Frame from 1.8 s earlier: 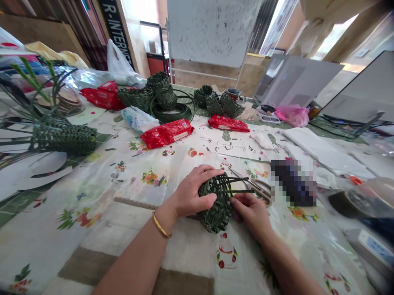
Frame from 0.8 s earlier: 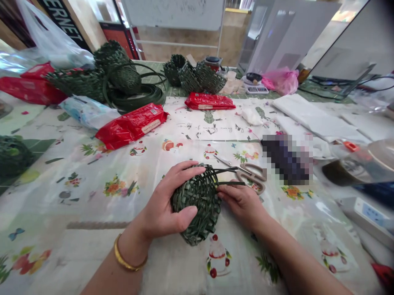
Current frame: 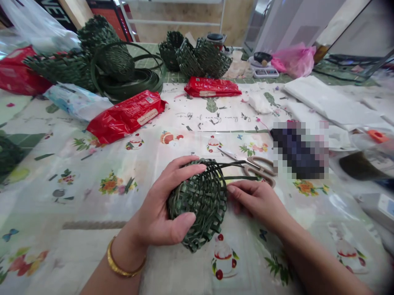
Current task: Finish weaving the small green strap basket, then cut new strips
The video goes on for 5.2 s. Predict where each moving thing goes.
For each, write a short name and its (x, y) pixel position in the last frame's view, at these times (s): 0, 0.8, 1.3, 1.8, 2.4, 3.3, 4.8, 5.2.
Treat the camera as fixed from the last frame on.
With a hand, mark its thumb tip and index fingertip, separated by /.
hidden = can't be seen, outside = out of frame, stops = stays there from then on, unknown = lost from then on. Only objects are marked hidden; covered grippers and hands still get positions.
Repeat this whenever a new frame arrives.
small green woven strap basket with loose ends: (199, 205) (198, 205) (198, 206) (195, 206) (199, 205) (200, 259) (196, 255) (198, 255)
beige-handled scissors: (252, 166) (252, 166) (252, 166) (252, 166) (252, 166) (315, 195) (254, 218) (261, 226)
left hand: (197, 220)/(206, 171) (197, 219)/(206, 170) (199, 221)/(208, 171) (188, 219)/(199, 169) (198, 222)/(209, 172) (211, 255)/(227, 201) (208, 241)/(229, 202) (211, 242)/(229, 202)
right hand: (228, 188)/(225, 195) (230, 193)/(225, 191) (229, 195)/(227, 198) (227, 190)/(226, 194) (222, 194)/(218, 192) (309, 209)/(301, 198) (273, 213)/(286, 223) (283, 233)/(281, 239)

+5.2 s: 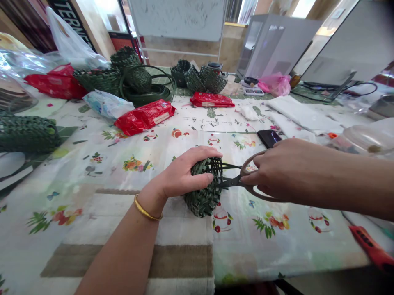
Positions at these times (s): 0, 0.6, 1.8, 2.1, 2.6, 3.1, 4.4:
small green woven strap basket with loose ends: (204, 188) (206, 189) (215, 193) (214, 195) (215, 196) (215, 192) (204, 184)
beige-handled scissors: (245, 178) (244, 180) (269, 204) (266, 201) (249, 189) (256, 192) (271, 198)
left hand: (213, 178)/(224, 157) (216, 179)/(225, 157) (222, 187)/(234, 163) (222, 188)/(234, 164) (228, 187)/(235, 164) (223, 187)/(233, 165) (204, 180)/(213, 162)
right hand: (259, 181)/(259, 186) (264, 187)/(261, 192) (276, 211)/(259, 205) (271, 209)/(262, 202) (271, 197)/(267, 202) (267, 206)/(253, 196) (234, 185)/(227, 197)

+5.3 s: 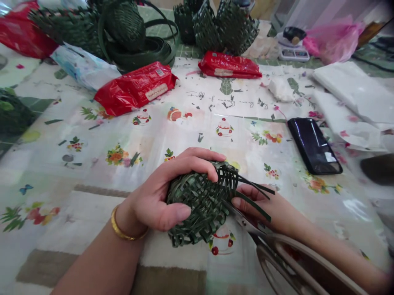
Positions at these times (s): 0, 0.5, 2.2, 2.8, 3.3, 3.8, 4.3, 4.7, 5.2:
small green woven strap basket with loose ends: (201, 203) (200, 202) (189, 198) (198, 193) (200, 191) (203, 192) (207, 197) (207, 197) (206, 190)
beige-handled scissors: (272, 250) (278, 260) hidden (260, 241) (261, 235) (269, 232) (274, 233) (276, 230) (233, 244)
left hand: (196, 228)/(222, 183) (184, 211)/(209, 175) (183, 198)/(205, 166) (182, 195)/(203, 164) (190, 193)/(208, 162) (187, 192)/(206, 161) (203, 205)/(222, 152) (206, 207)/(225, 155) (193, 192)/(212, 148)

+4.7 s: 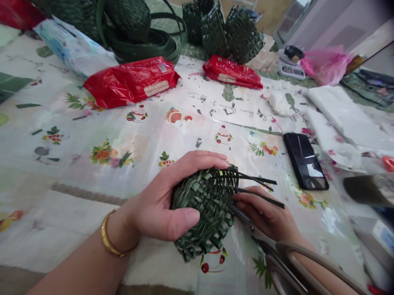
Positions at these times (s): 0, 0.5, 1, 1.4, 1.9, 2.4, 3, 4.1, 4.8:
small green woven strap basket with loose ends: (205, 211) (205, 203) (206, 203) (206, 205) (207, 204) (195, 191) (189, 191) (196, 200) (196, 197)
beige-handled scissors: (276, 252) (232, 267) (232, 267) (232, 267) (232, 267) (232, 267) (258, 222) (287, 184) (287, 184)
left hand: (212, 233)/(232, 170) (196, 211)/(218, 160) (197, 214)/(221, 162) (202, 224)/(229, 169) (192, 201)/(220, 153) (178, 188)/(205, 145) (164, 177)/(192, 138) (175, 194)/(207, 157) (170, 185)/(202, 149)
right hand: (243, 203)/(234, 199) (245, 200)/(233, 198) (245, 204)/(232, 197) (237, 207)/(232, 202) (247, 207)/(254, 221) (236, 189)/(242, 205) (249, 196)/(248, 194) (232, 201)/(244, 209) (238, 201)/(237, 206)

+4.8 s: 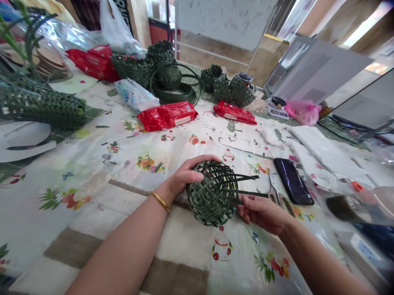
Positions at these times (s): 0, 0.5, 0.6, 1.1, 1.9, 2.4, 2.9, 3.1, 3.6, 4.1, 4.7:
small green woven strap basket with loose ends: (213, 193) (214, 194) (213, 195) (213, 195) (213, 195) (215, 194) (215, 194) (214, 193) (218, 178) (230, 200) (239, 202)
left hand: (202, 179)/(219, 161) (202, 180)/(221, 163) (202, 181)/(221, 164) (205, 182)/(224, 166) (201, 179)/(217, 162) (203, 179)/(219, 162) (204, 179)/(219, 163) (204, 178)/(219, 162) (205, 172)/(210, 153) (220, 183)/(220, 168) (225, 177)/(228, 168)
right hand: (240, 199)/(240, 206) (237, 204)/(243, 209) (236, 204)/(244, 209) (229, 201)/(240, 212) (239, 195)/(242, 211) (239, 197)/(240, 209) (235, 198)/(242, 210) (232, 197)/(243, 208) (243, 187)/(239, 188) (259, 177)/(248, 172) (256, 185)/(252, 171)

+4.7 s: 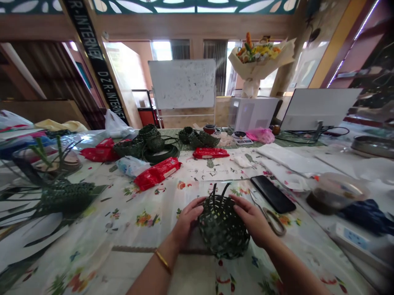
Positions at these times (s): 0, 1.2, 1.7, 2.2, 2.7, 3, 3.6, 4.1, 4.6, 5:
small green woven strap basket with loose ends: (223, 226) (215, 235) (214, 236) (211, 238) (213, 232) (216, 234) (212, 233) (208, 219) (217, 222) (223, 246)
left hand: (204, 207)/(207, 199) (200, 203)/(211, 204) (200, 215)/(206, 201) (197, 213)/(203, 202) (200, 212)/(208, 203) (203, 215)/(207, 203) (199, 213)/(205, 200) (193, 206)/(199, 200) (187, 200)/(199, 192) (206, 236)/(222, 212)
right hand: (231, 206)/(227, 196) (228, 204)/(213, 211) (227, 206)/(214, 212) (224, 208)/(213, 212) (228, 202)/(214, 212) (227, 207)/(218, 211) (226, 206)/(219, 211) (227, 219)/(219, 204) (232, 214)/(226, 197) (236, 224)/(226, 221)

